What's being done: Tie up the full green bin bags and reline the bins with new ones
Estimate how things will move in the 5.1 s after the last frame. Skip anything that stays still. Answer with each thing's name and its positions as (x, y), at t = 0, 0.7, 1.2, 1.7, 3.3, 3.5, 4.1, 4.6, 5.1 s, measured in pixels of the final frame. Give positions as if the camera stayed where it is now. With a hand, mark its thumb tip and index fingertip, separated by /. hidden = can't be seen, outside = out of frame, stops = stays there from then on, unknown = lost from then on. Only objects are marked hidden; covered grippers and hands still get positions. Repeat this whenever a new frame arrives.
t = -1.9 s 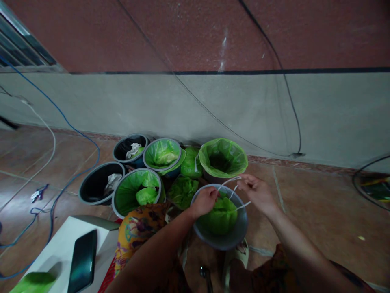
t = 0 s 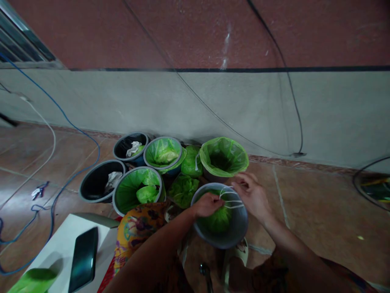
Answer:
left hand: (225, 202)/(217, 212) (219, 199)/(220, 202) (218, 203)/(222, 203) (221, 201)/(218, 203) (226, 205)/(226, 205) (224, 199)/(222, 204) (223, 199)/(222, 201) (221, 198)/(219, 198) (220, 201)/(217, 198)
right hand: (233, 183)/(232, 181) (222, 209)/(225, 217) (223, 199)/(217, 198) (220, 203)/(218, 206) (222, 192)/(222, 198) (225, 187)/(219, 187) (224, 200)/(220, 202) (222, 197)/(222, 201) (220, 203)/(220, 206)

